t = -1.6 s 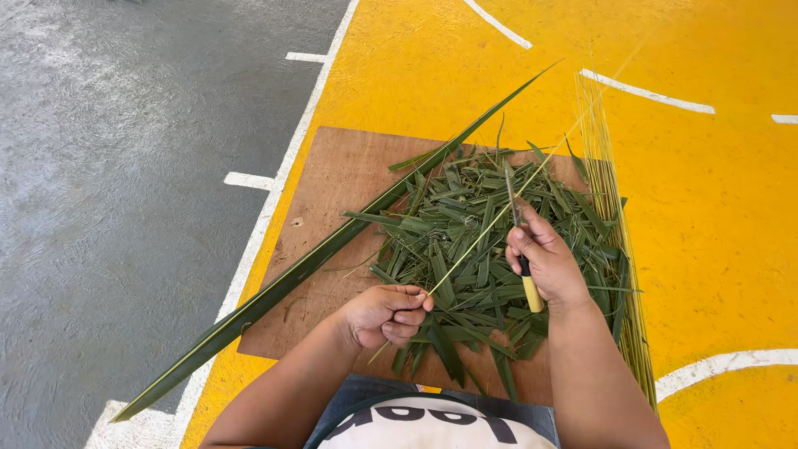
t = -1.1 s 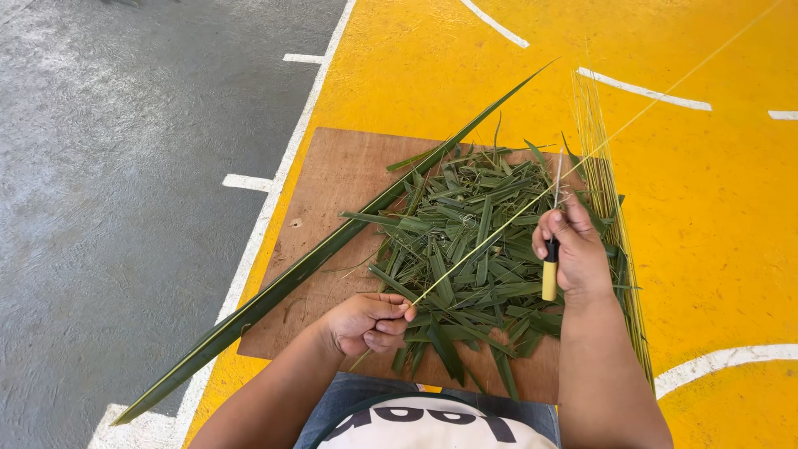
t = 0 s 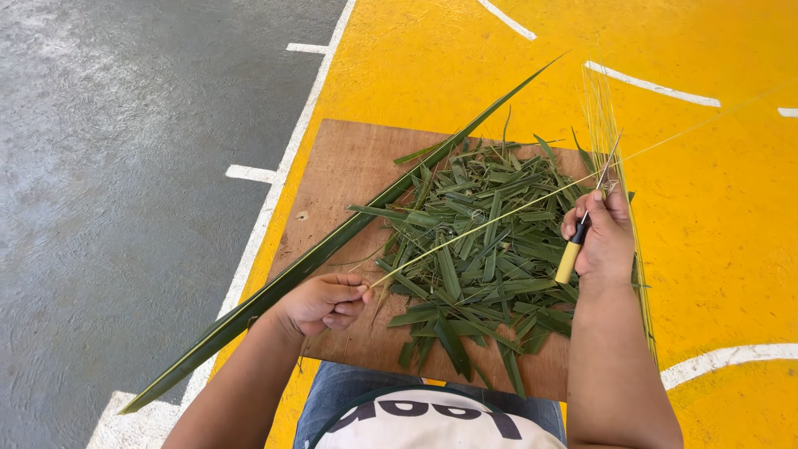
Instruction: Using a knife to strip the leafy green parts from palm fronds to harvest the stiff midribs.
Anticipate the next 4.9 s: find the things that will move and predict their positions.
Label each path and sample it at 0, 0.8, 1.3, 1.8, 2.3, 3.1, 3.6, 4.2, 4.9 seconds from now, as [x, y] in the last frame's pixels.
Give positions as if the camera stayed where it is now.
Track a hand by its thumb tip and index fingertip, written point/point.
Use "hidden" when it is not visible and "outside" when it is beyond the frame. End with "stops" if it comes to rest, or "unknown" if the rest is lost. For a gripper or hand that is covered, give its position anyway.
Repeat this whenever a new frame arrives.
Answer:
knife with yellow and black handle: [587, 215] [612, 210] [510, 246] [509, 293] stops
thin yellow-green palm midrib: [549, 196] [424, 196] [476, 173] [574, 181] [541, 236] stops
bundle of long green palm leaves: hidden hidden hidden hidden [49, 402] [112, 400] [136, 261] [290, 216] [410, 241]
left hand: [363, 290]/[365, 299] [355, 292]/[361, 303] [433, 270]/[442, 277] [439, 264]/[413, 210] [75, 360]/outside [124, 435]/[108, 428] [144, 275]/[129, 270] [378, 176]/[364, 165] [497, 223]/[488, 195]
right hand: [595, 192]/[595, 195] [631, 185]/[640, 168] [526, 255]/[528, 213] [545, 233]/[533, 211] [592, 274]/[583, 240] [572, 278]/[583, 242] [521, 262]/[529, 227] [603, 272]/[586, 243] [529, 176]/[505, 174]

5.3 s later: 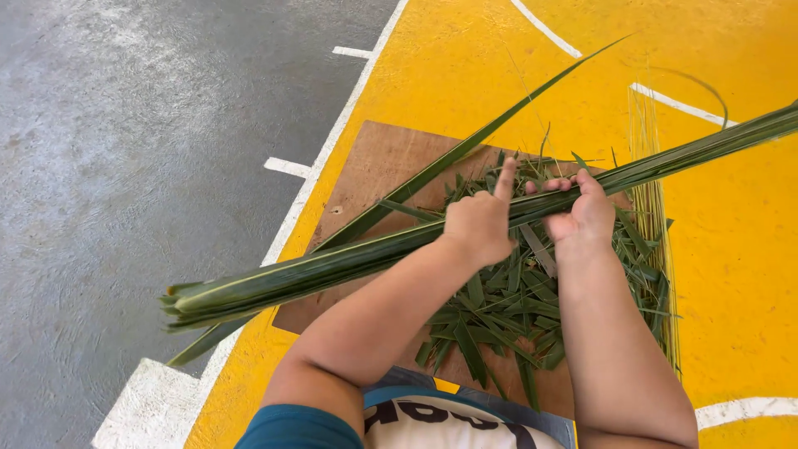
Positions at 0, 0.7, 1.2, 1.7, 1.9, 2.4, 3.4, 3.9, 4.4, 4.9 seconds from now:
thin yellow-green palm midrib: [576, 222] [576, 222] [576, 222] [576, 222] [576, 222] [576, 222] [579, 224] [601, 199] [687, 169] [657, 166]
bundle of long green palm leaves: [499, 215] [512, 215] [510, 209] [456, 180] [448, 183] [430, 191] [383, 201] [370, 213] [378, 214] [381, 219]
single long green palm leaf: [387, 206] [387, 206] [387, 206] [387, 206] [387, 206] [387, 206] [370, 210] [373, 216] [382, 214] hidden
left hand: [507, 241]/[505, 160] [390, 276]/[390, 241] [391, 266]/[387, 250] [370, 258]/[362, 240] [367, 258]/[359, 240] [364, 260]/[354, 241] [336, 249]/[329, 224] [325, 262]/[314, 245] [347, 282]/[316, 246] [350, 294]/[325, 220]
right hand: [584, 172]/[576, 181] [645, 151]/[631, 157] [649, 132]/[621, 144] [663, 167]/[627, 179] [664, 176]/[629, 184] [606, 211]/[607, 204] [601, 272]/[609, 255] [628, 271]/[635, 252] [690, 255]/[701, 243] [658, 246]/[657, 237]

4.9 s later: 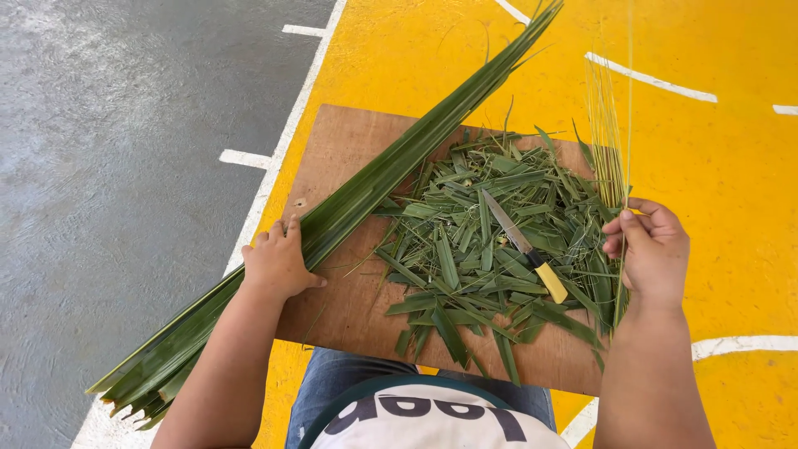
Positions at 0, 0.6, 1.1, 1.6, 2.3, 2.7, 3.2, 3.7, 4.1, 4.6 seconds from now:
knife with yellow and black handle: [525, 247] [525, 247] [525, 247] [525, 238] [536, 234] [490, 204] [500, 193] [546, 179] [511, 187] [546, 177]
thin yellow-green palm midrib: [630, 137] [595, 142] [560, 142] [519, 136] [526, 129] [520, 129] [547, 139] [586, 140] [582, 131] [584, 154]
left hand: [324, 289]/[289, 215] [367, 265]/[339, 196] [472, 238]/[482, 243] [448, 231]/[457, 231] [451, 229]/[459, 229] [463, 206]/[468, 206] [471, 222]/[477, 217] [474, 226]/[483, 226] [471, 224]/[479, 224] [473, 231]/[481, 227]
right hand: [625, 214]/[623, 205] [575, 190]/[574, 189] [527, 180]/[527, 175] [530, 260]/[532, 233] [527, 246]/[530, 236] [488, 219]/[490, 187] [494, 216]/[494, 184] [538, 198]/[547, 168] [502, 219]/[508, 181] [537, 199]/[542, 170]

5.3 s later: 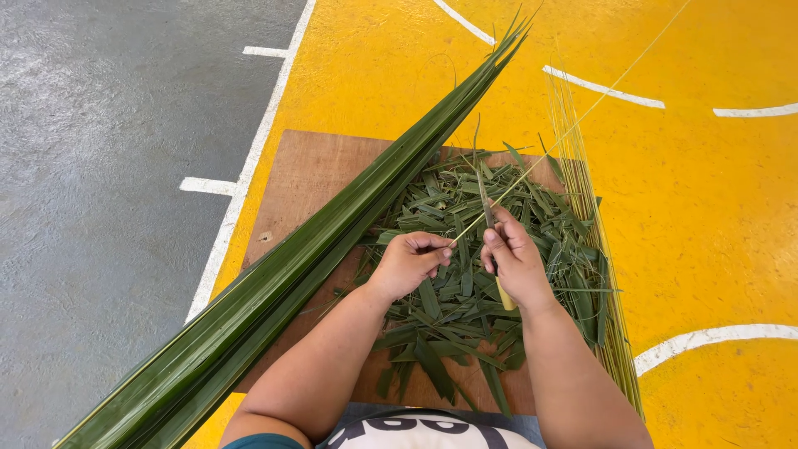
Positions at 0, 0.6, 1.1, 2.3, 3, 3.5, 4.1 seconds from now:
knife with yellow and black handle: [493, 237] [516, 227] [537, 232] [529, 226] [584, 216] [488, 234] [491, 230]
thin yellow-green palm midrib: [549, 153] [562, 161] [564, 158] [558, 176] [532, 160] [549, 149] [544, 160]
left hand: [448, 252]/[455, 246] [453, 254]/[459, 249] [450, 254]/[456, 250] [448, 254]/[455, 250] [432, 238]/[438, 236] [440, 243]/[449, 241] [439, 243]/[446, 239]
right hand: [486, 233]/[486, 202] [508, 221]/[516, 192] [549, 207]/[553, 183] [528, 211]/[529, 187] [605, 199]/[609, 182] [478, 233]/[482, 196] [482, 229]/[487, 194]

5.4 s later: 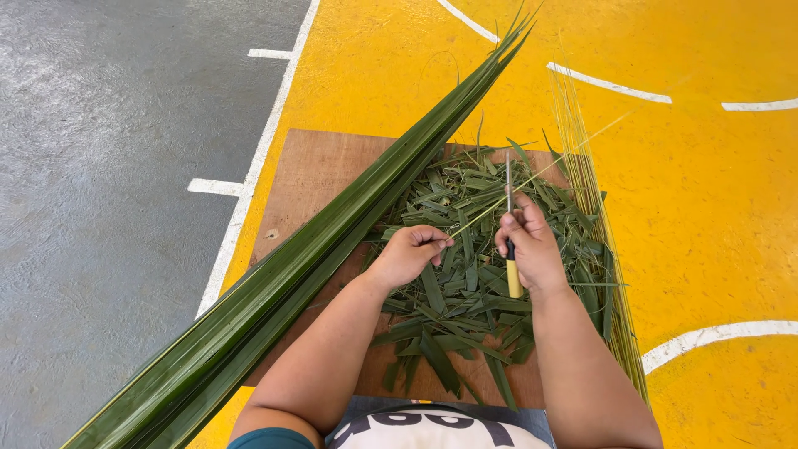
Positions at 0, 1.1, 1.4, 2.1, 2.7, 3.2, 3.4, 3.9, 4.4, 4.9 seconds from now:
knife with yellow and black handle: [510, 224] [496, 230] [530, 222] [515, 225] [556, 216] [537, 219] [546, 216] [531, 222] [497, 237] [510, 233]
thin yellow-green palm midrib: [549, 166] [545, 171] [549, 179] [551, 171] [547, 190] [548, 182] [549, 187] [542, 185] [535, 180] [543, 178]
left hand: [444, 243]/[451, 245] [442, 245]/[448, 242] [441, 246]/[450, 243] [440, 246]/[449, 246] [440, 246]/[448, 243] [439, 245]/[447, 245] [442, 248]/[449, 247] [435, 261]/[442, 249] [440, 249]/[444, 242] [441, 255]/[449, 252]
right hand: [502, 217]/[504, 191] [488, 224]/[487, 201] [525, 208]/[527, 186] [509, 216]/[509, 188] [551, 202]/[555, 179] [533, 206]/[538, 180] [541, 203]/[546, 179] [527, 208]/[534, 183] [487, 230]/[490, 201] [502, 225]/[501, 200]

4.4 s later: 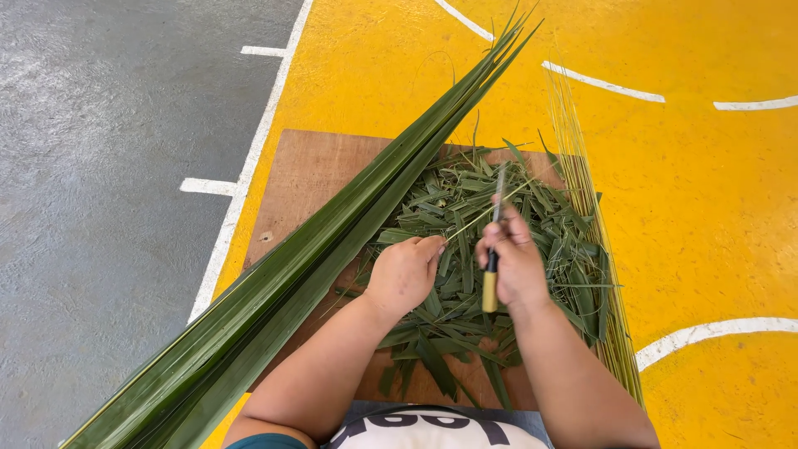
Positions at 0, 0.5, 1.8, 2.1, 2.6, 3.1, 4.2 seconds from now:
knife with yellow and black handle: [495, 237] [508, 232] [603, 215] [482, 239] [472, 236] [485, 227] [496, 227]
thin yellow-green palm midrib: [534, 180] [542, 178] [344, 150] [434, 190] [486, 182] [491, 187] [491, 201]
left hand: [437, 249]/[441, 242] [439, 255]/[447, 251] [297, 218]/[305, 218] [373, 238]/[378, 232] [398, 251]/[406, 243] [410, 260]/[420, 255] [400, 264]/[411, 264]
right hand: [485, 230]/[488, 201] [500, 225]/[499, 200] [618, 200]/[626, 192] [475, 234]/[468, 200] [464, 232]/[459, 199] [479, 221]/[483, 191] [492, 217]/[486, 196]

